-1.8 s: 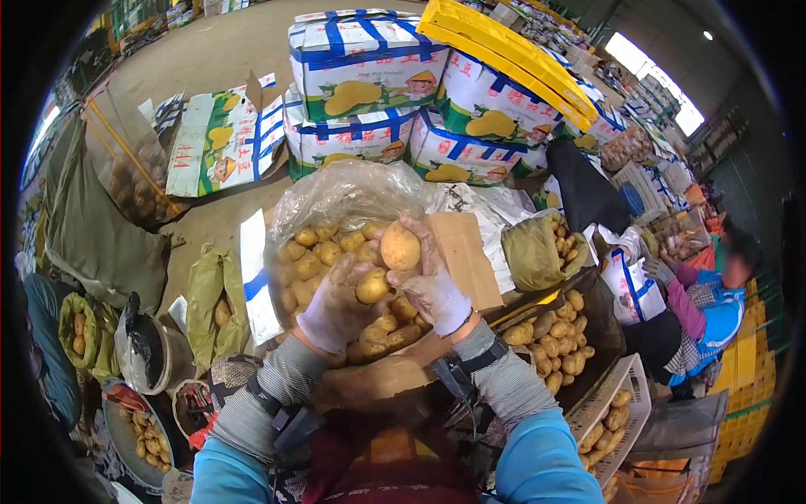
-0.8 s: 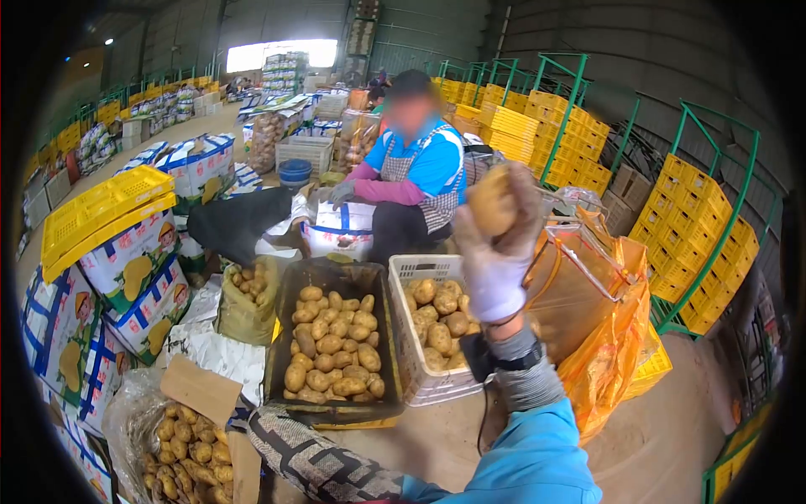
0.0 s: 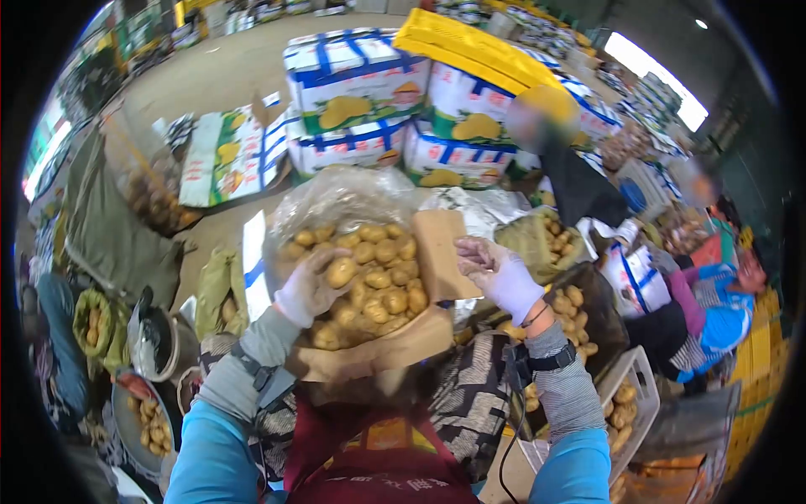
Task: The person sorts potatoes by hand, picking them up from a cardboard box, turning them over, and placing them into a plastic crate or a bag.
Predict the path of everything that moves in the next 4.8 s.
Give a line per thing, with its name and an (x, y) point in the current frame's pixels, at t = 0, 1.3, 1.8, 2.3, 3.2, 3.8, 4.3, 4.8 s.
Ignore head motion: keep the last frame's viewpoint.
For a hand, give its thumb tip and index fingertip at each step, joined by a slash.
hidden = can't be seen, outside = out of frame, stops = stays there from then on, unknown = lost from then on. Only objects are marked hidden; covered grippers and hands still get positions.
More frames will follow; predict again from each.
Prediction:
large yellow potato: hidden hidden hidden (323, 233) (358, 251) (351, 236) (507, 244) hidden
left hand: (340, 277)/(346, 255) (227, 221)/(248, 214) (259, 223)/(278, 212) (281, 235)/(296, 227) (349, 266)/(354, 225) (332, 246)/(332, 221) (321, 238)/(333, 233) (316, 241)/(327, 237)
right hand: (465, 270)/(463, 245) (377, 256)/(372, 238) (307, 265)/(310, 251) (325, 244)/(324, 218) (387, 235)/(377, 231) (366, 240)/(364, 221) (521, 258)/(521, 234) (556, 358)/(559, 355)

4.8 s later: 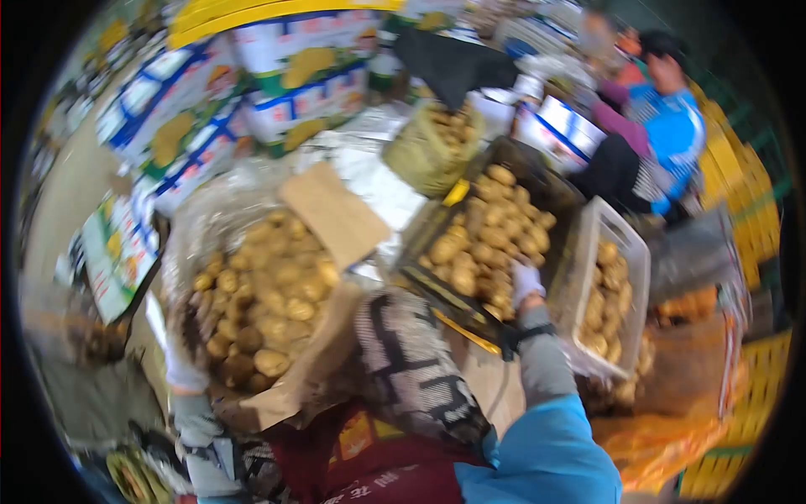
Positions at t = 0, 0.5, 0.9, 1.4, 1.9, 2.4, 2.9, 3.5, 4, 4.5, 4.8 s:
left hand: (176, 303)/(188, 288) (122, 339)/(126, 319) (152, 308)/(149, 288) (148, 307)/(147, 291) (208, 325)/(194, 280) (208, 315)/(190, 275) (231, 320)/(203, 288) (186, 318)/(206, 303) (187, 311)/(221, 308) (181, 306)/(207, 295) (177, 310)/(201, 297)
right hand: (506, 258)/(509, 251) (239, 237)/(233, 225) (217, 316)/(206, 310) (223, 309)/(213, 295) (232, 303)/(210, 252) (219, 256)/(221, 224) (211, 255)/(214, 229) (209, 239)/(214, 226) (190, 291)/(190, 254) (192, 285)/(189, 260) (197, 269)/(191, 256)

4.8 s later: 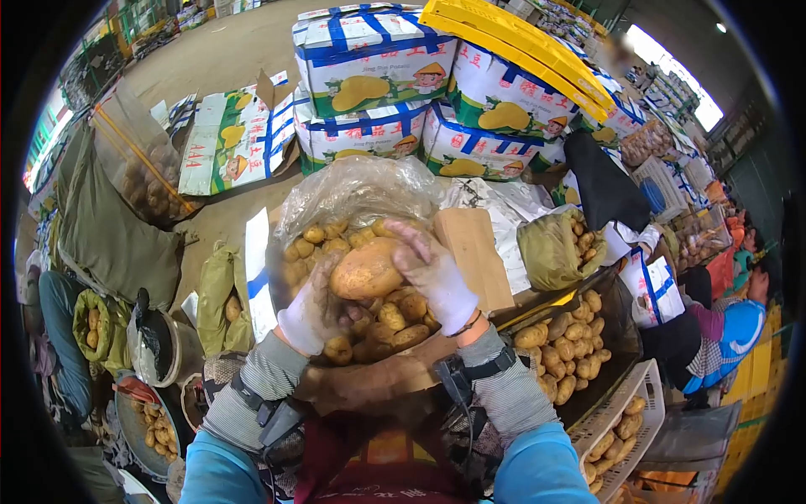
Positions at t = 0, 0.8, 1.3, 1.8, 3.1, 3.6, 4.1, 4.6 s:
large oblong potato: (369, 268) (569, 344) hidden hidden hidden hidden hidden hidden
left hand: (330, 260)/(358, 264) (334, 257)/(361, 256) (308, 252)/(326, 245) (254, 239)/(270, 221) (364, 278)/(363, 254) (353, 264)/(362, 245) (370, 283)/(362, 240) (367, 280)/(352, 228)
right hand: (400, 247)/(391, 228) (584, 337)/(579, 331) (566, 329)/(560, 329) (337, 309)/(334, 283) (390, 295)/(404, 233) (392, 253)/(424, 198) (376, 259)/(400, 208) (414, 244)/(428, 204)

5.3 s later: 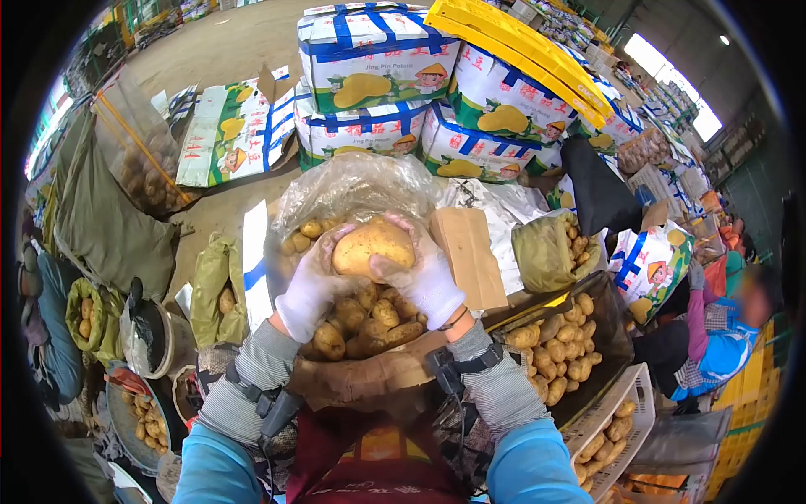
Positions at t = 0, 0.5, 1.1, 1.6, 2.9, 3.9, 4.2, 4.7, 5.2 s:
large dirt-spotted potato: (373, 251) (377, 262) (372, 251) (583, 356) hidden hidden hidden hidden hidden
pair of small potatoes: hidden hidden hidden hidden hidden hidden (333, 275) (449, 262) hidden
left hand: (366, 281)/(357, 227) (367, 293)/(363, 235) (331, 236)/(343, 233) (323, 239)/(331, 230) (245, 221)/(263, 211) (235, 218)/(254, 209) (249, 218)/(263, 206) (317, 225)/(326, 223) (363, 244)/(368, 239)
right hand: (376, 259)/(384, 220) (406, 228)/(399, 208) (366, 278)/(373, 223) (584, 353)/(587, 345) (411, 263)/(405, 236) (300, 340)/(297, 338) (325, 260)/(313, 266) (475, 260)/(455, 235) unknown

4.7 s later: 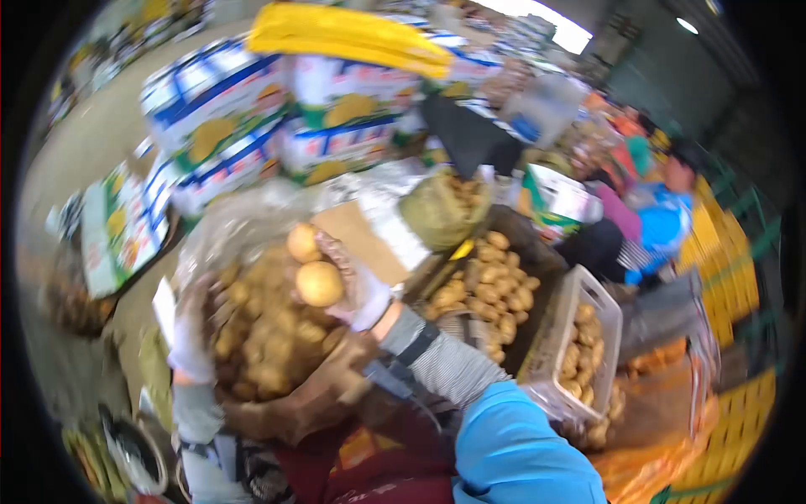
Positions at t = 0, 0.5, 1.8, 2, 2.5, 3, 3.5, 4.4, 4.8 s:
pair of small potatoes: (314, 266) (748, 361) hidden hidden hidden hidden hidden hidden hidden
small yellow potato: hidden hidden hidden hidden (592, 307) (585, 309) (661, 277) hidden hidden
left hand: (201, 284)/(211, 278) (248, 282)/(254, 275) (236, 302)/(238, 301) (275, 333)/(268, 321) (285, 367)/(289, 336) (305, 375)/(291, 337) (323, 347)/(307, 332) (258, 327)/(261, 324) (206, 339)/(209, 330)
right hand: (333, 254)/(311, 240) (756, 357)/(762, 358) (562, 280)/(559, 270) (599, 327)/(597, 325) (599, 304)/(600, 306) (585, 307)/(589, 311) (655, 275)/(670, 275) (602, 247)/(601, 235) (318, 361)/(303, 343)

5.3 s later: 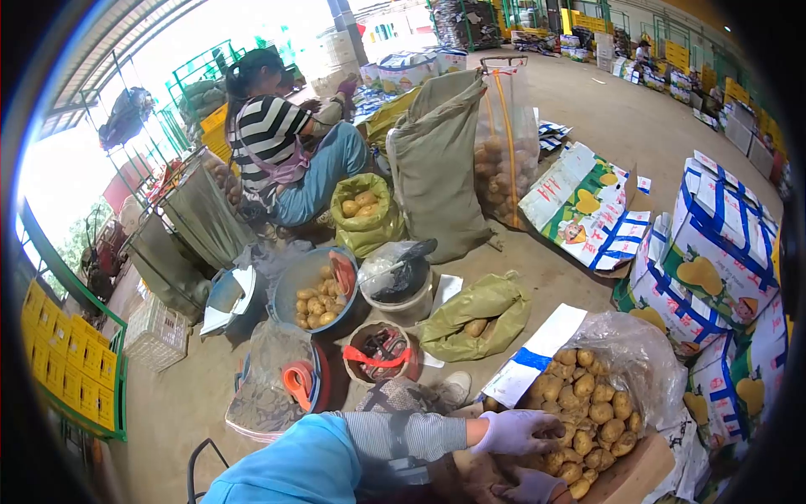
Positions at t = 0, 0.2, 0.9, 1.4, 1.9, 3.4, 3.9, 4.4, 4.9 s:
plastic-lined cardboard box of potatoes: (576, 422) (576, 422) (575, 421) (573, 423) (580, 437) (553, 448) (550, 453) stops
left hand: (550, 446)/(556, 433) (514, 465)/(529, 455) outside/(516, 498) outside/(509, 488) (482, 498)/(495, 484) (485, 396)/(484, 381) (525, 390)/(532, 366) (517, 391)/(509, 383) (559, 339)/(571, 344)
right hand: (497, 489)/(500, 471) (495, 488)/(495, 470) outside/(544, 498) outside outside outside/(487, 495) (457, 502)/(482, 494) (467, 501)/(486, 491) (526, 471)/(540, 459)

